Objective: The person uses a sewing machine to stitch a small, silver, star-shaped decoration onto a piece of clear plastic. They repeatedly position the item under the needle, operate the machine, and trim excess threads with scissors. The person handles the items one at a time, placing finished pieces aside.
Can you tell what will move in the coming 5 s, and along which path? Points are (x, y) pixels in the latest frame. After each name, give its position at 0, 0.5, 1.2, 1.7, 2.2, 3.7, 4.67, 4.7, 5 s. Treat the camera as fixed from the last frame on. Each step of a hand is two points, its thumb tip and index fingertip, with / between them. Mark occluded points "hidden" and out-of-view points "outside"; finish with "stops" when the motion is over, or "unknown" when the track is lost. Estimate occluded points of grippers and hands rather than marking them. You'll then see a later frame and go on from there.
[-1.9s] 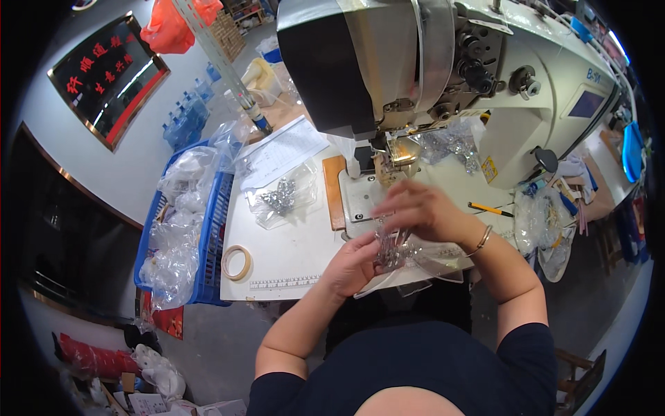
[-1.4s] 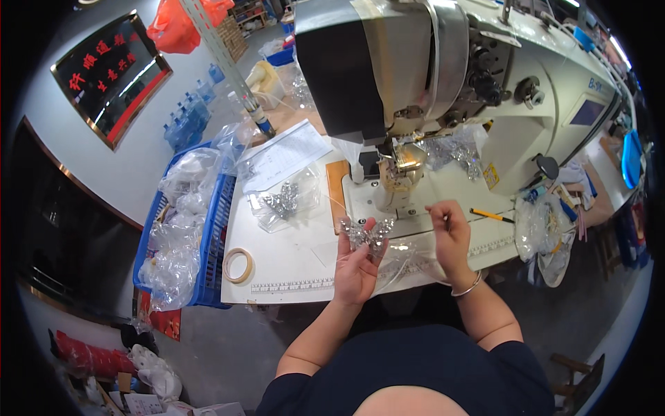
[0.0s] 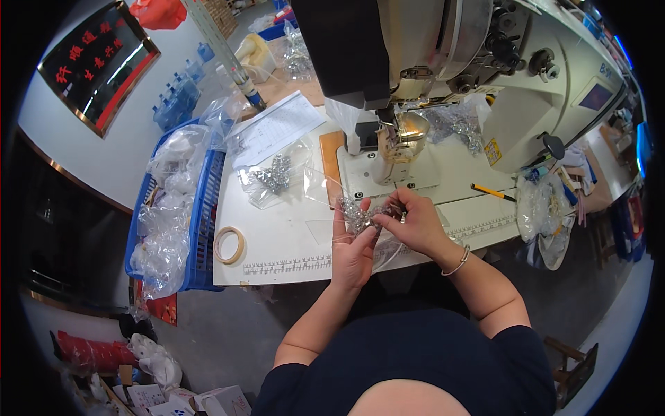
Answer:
silver butterfly decoration on clear plastic: (364, 218) (365, 223) (376, 224) (362, 223) (350, 221) (362, 224) (359, 222) (358, 220) (345, 214)
small metal thread snips: (393, 212) (377, 212) (385, 203) (412, 189) hidden (399, 218) (423, 189) (424, 186) (425, 194)
left hand: (368, 228)/(342, 198) (379, 234)/(354, 198) (383, 239)/(370, 207) (359, 227)/(345, 204) (347, 225)/(330, 202) (368, 235)/(356, 202) (360, 232)/(350, 201) (358, 231)/(349, 200) (353, 223)/(331, 196)
right hand: (378, 219)/(390, 210) (369, 221)/(365, 200) (372, 212)/(381, 200) (390, 198)/(393, 177) (414, 199)/(424, 179) (389, 231)/(392, 227) (406, 204)/(404, 199) (413, 193)/(410, 188) (422, 206)/(425, 204)

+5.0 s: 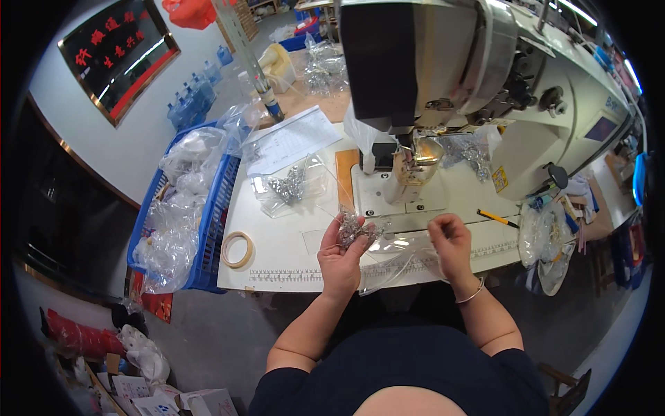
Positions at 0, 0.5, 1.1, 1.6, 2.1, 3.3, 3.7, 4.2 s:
silver butterfly decoration on clear plastic: (356, 230) (402, 289) (407, 284) (399, 244) (392, 232) (431, 195) (400, 171) (401, 163)
small metal thread snips: (433, 216) (433, 229) (424, 255) (435, 222) (436, 211) (470, 196) (446, 161) (447, 155)
left hand: (363, 239)/(344, 212) (394, 299)/(406, 293) (400, 303)/(409, 302) (397, 251)/(404, 215) (346, 242)/(397, 202) (419, 193)/(420, 190) (393, 158)/(392, 159) (392, 127)/(400, 130)
right hand: (429, 227)/(433, 225) (416, 235)/(412, 228) (418, 276)/(416, 272) (424, 230)/(428, 222) (417, 224)/(420, 216) (450, 196)/(454, 197) (425, 167)/(433, 172) (424, 154)/(432, 165)

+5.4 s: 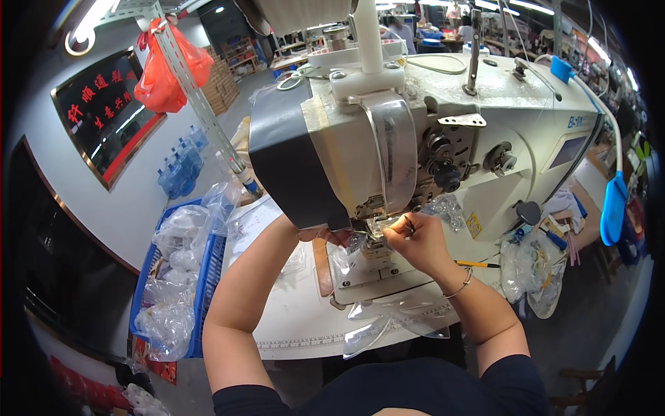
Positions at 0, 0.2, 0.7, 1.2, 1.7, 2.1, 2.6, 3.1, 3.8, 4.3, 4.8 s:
silver butterfly decoration on clear plastic: (362, 240) (362, 242) (359, 240) (361, 240) (378, 303) (375, 316) (363, 324) (364, 321) (365, 324) (360, 325) (365, 334)
small metal thread snips: (408, 227) (409, 227) (406, 224) (407, 228) (416, 290) (425, 309) hidden hidden hidden (473, 285) (393, 335)
left hand: (350, 187)/(363, 179) (351, 190)/(363, 189) (350, 185)/(364, 189) (351, 193)/(362, 193) (368, 307)/(375, 288) (360, 324)/(367, 306) (354, 331)/(362, 311) (350, 326)/(357, 307) (355, 332)/(362, 312) (342, 336)/(349, 332) (352, 330)/(348, 331)
right hand: (388, 232)/(397, 239) (388, 232)/(398, 239) (390, 227)/(396, 231) (389, 231)/(396, 233) (401, 296)/(404, 289) (411, 311)/(417, 290) (380, 324)/(380, 313) (378, 329)/(380, 318) (382, 334)/(380, 324) (483, 288)/(461, 264) (380, 348)/(373, 323)

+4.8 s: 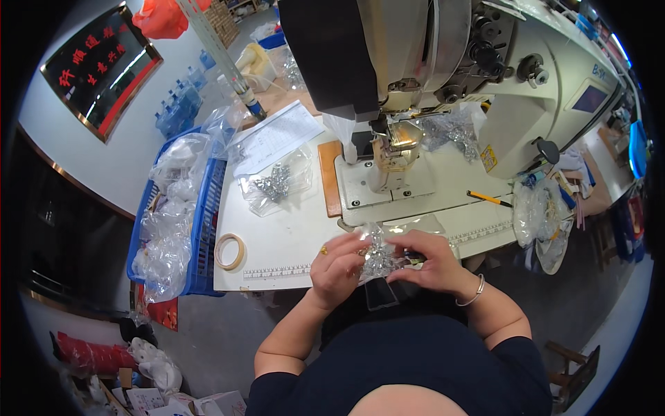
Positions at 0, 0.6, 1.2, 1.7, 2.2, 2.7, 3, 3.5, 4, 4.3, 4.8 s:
silver butterfly decoration on clear plastic: (378, 256) (369, 243) (364, 237) (366, 237) (367, 239) (367, 240) (367, 239) (367, 243) (360, 253) (354, 250) (276, 211)
small metal thread snips: (409, 259) (397, 255) (382, 235) (389, 243) hidden hidden hidden (450, 212) (399, 254) (381, 253) (430, 208)
left hand: (364, 253)/(361, 251) (356, 258)/(371, 229) (368, 248)/(363, 223) (359, 238)/(366, 224) (366, 240)/(372, 228) (364, 239)/(370, 228) (364, 238)/(370, 226) (356, 254)/(360, 238) (347, 264)/(350, 266) (344, 259)/(348, 267) (283, 217)/(275, 201)
right hand: (393, 274)/(389, 243) (399, 258)/(391, 249) (379, 236)/(378, 226) (394, 248)/(392, 235) (388, 250)/(391, 243) (385, 250)/(389, 242) (386, 249)/(390, 241) (448, 213)/(447, 207) (393, 261)/(394, 246) (385, 262)/(387, 247) (433, 215)/(431, 208)

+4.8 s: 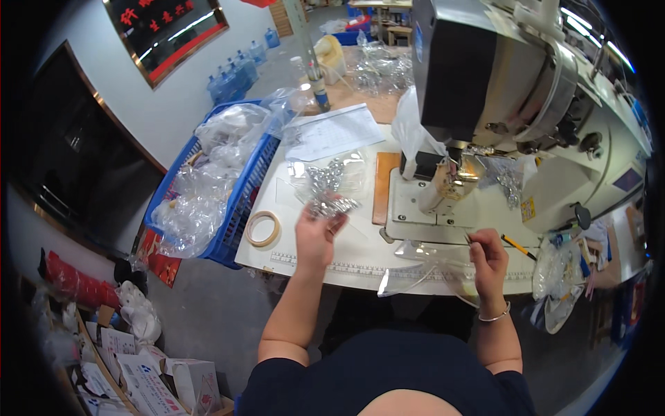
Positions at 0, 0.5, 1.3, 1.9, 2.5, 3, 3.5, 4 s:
silver butterfly decoration on clear plastic: (329, 204) (322, 172) (324, 173) stops
small metal thread snips: (470, 240) (488, 248) (499, 244) (522, 174) (459, 303) (515, 270) (519, 265) (513, 249)
silver butterfly decoration: hidden hidden hidden (511, 187) (443, 298) (495, 264) (504, 261) (486, 253)
clear plastic piece: (431, 269) (431, 269) (431, 269) (431, 269) (431, 269) (442, 266) (446, 265) (460, 248)
left hand: (332, 211)/(327, 194) (315, 174)/(312, 169) (343, 196)/(324, 167) (417, 270)/(421, 241) (437, 303)/(438, 289) (432, 262)/(432, 250) (431, 267)/(436, 258) (408, 242)/(422, 228)
right hand: (471, 247)/(471, 240) (492, 251)/(489, 248) (497, 244)/(500, 239) (512, 173)/(510, 174) (449, 301)/(457, 292) (498, 271)/(503, 265) (505, 270)/(510, 262) (489, 258)/(497, 238)

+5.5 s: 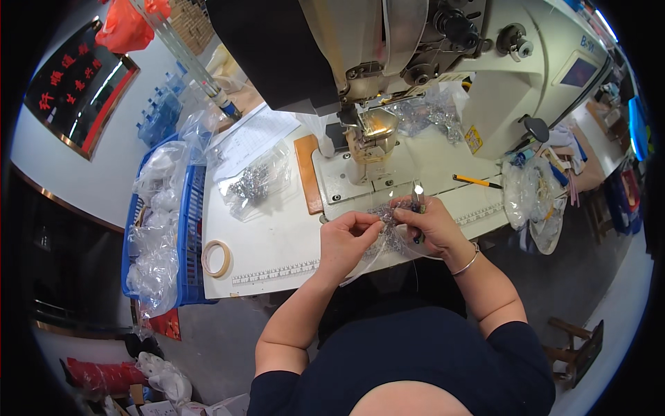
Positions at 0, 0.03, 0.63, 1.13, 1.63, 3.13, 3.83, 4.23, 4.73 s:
small metal thread snips: (418, 206) (418, 206) (420, 206) (420, 209) (418, 213) (417, 209) (407, 232) (408, 228) (409, 245)
silver butterfly decoration: (389, 222) (389, 222) (389, 222) (390, 220) (388, 224) (383, 226) (367, 231) (366, 234) (376, 236)
clear plastic piece: (387, 231) (387, 231) (387, 232) (387, 231) (388, 232) (385, 234) (370, 240) (369, 243) (381, 244)
left hand: (379, 225)/(376, 221) (379, 225)/(376, 221) (380, 225)/(377, 222) (377, 224)/(373, 221) (380, 225)/(375, 223) (378, 232)/(372, 220) (361, 230)/(349, 223) (355, 234)/(346, 227) (372, 251)/(376, 253)
right hand: (397, 212)/(392, 206) (397, 211)/(392, 206) (398, 213)/(392, 206) (409, 210)/(393, 202) (394, 221)/(391, 206) (395, 214)/(391, 207) (394, 241)/(395, 235) (394, 237)/(392, 230) (403, 267)/(384, 232)

